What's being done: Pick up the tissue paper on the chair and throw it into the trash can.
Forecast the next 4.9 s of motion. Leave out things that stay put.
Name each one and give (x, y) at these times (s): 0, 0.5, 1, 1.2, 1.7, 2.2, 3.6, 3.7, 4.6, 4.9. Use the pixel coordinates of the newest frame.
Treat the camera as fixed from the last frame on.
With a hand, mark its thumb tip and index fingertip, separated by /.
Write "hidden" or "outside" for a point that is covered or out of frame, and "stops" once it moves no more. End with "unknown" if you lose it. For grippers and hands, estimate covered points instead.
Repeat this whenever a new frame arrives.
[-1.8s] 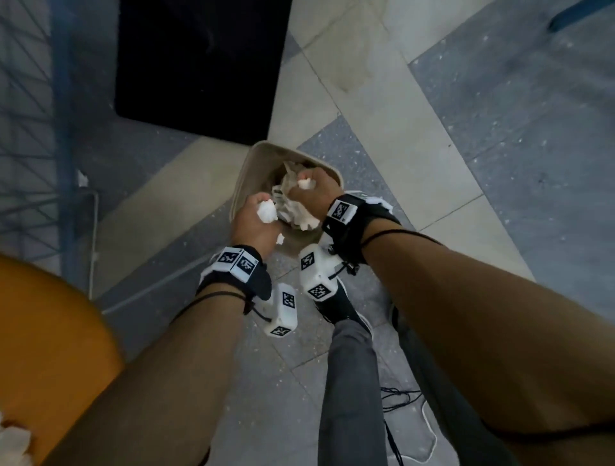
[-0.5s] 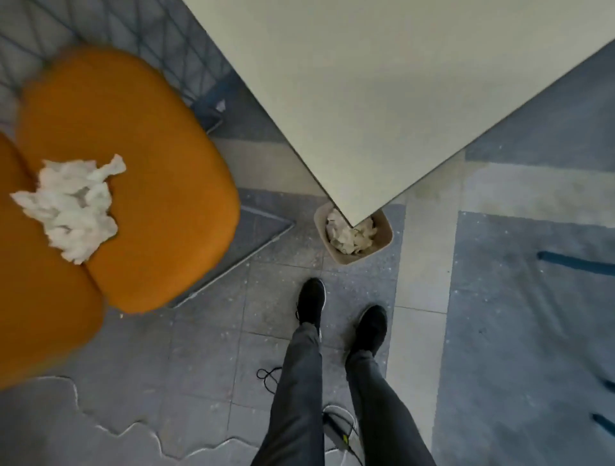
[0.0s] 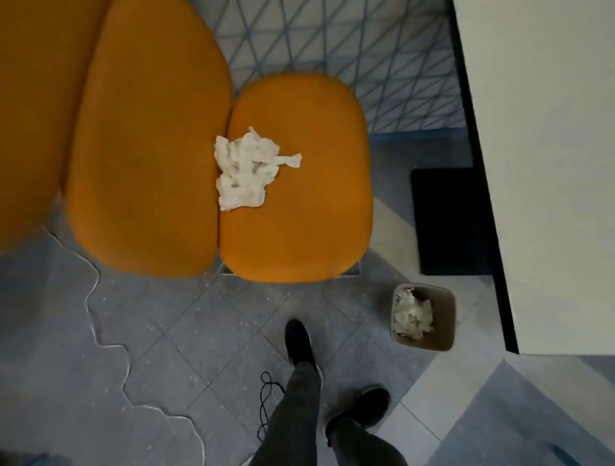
bunch of white tissue strips: (240, 187) (240, 187) (240, 187) (240, 187) (240, 187) (231, 173) (248, 161) (250, 160) (250, 154) (238, 146)
bunch of white tissue strips: (269, 156) (269, 156) (269, 156) (269, 156) (269, 156) (285, 157) (280, 141) (281, 142) (300, 159) (286, 181)

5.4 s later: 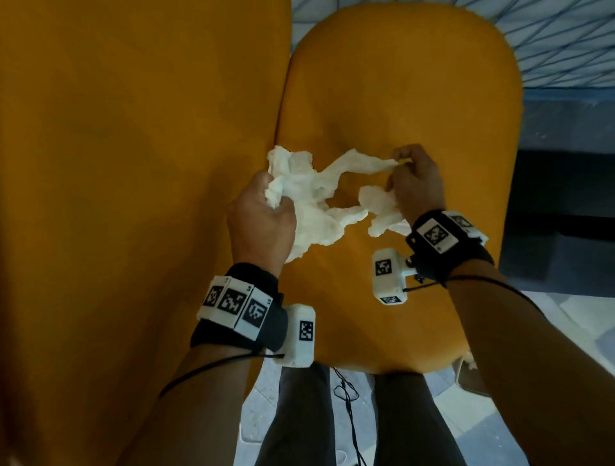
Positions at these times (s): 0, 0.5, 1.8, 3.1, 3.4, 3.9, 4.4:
bunch of white tissue strips: (296, 200) (394, 233) (537, 426) hidden hidden hidden hidden
bunch of white tissue strips: (384, 207) (461, 322) (530, 461) hidden hidden hidden hidden
left hand: (288, 198)/(285, 193) (407, 237)/(391, 244) (533, 427)/(541, 425) unknown
right hand: (400, 172)/(390, 166) (498, 261)/(468, 289) outside/(541, 465) unknown

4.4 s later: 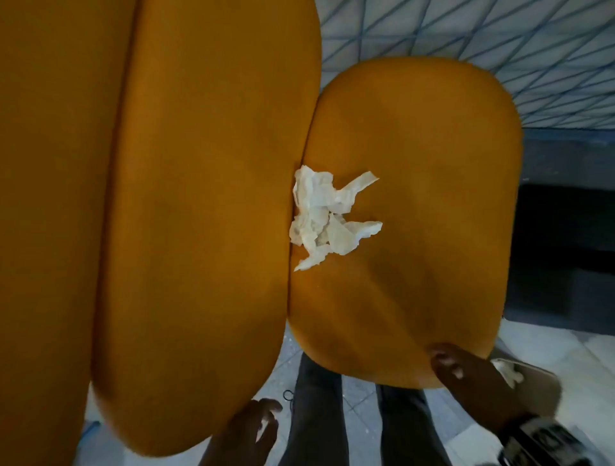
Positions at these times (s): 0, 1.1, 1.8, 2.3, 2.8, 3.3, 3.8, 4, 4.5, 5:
bunch of torn white tissue: (311, 235) (330, 283) (354, 244) (319, 241) (323, 213) (316, 218) (324, 246) (347, 261) (453, 363) outside
torn white tissue strips: (350, 233) (389, 231) (378, 208) (370, 192) (398, 210) (357, 195) (411, 232) (447, 266) (479, 457) outside

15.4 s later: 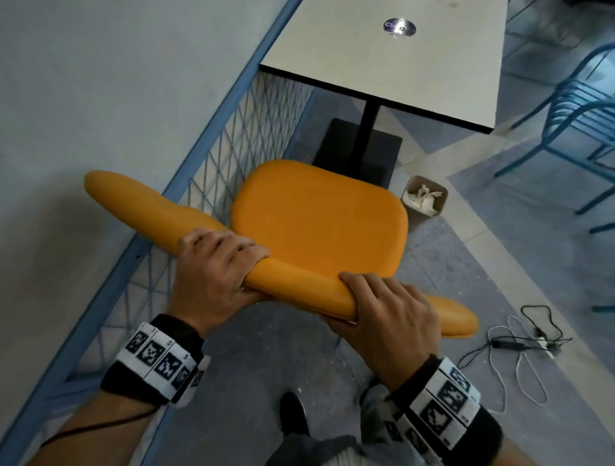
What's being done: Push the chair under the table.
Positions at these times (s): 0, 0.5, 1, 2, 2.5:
orange padded chair: (303, 259) (321, 226) (351, 167) (342, 142) (340, 145)
left hand: (281, 283)/(259, 251) (316, 219)/(295, 189) (349, 129)/(337, 100) (378, 82)/(364, 55) (378, 88)/(365, 47)
right hand: (328, 314)/(349, 283) (356, 236)/(374, 213) (384, 136)/(403, 118) (413, 83)/(427, 69) (420, 83)/(429, 65)

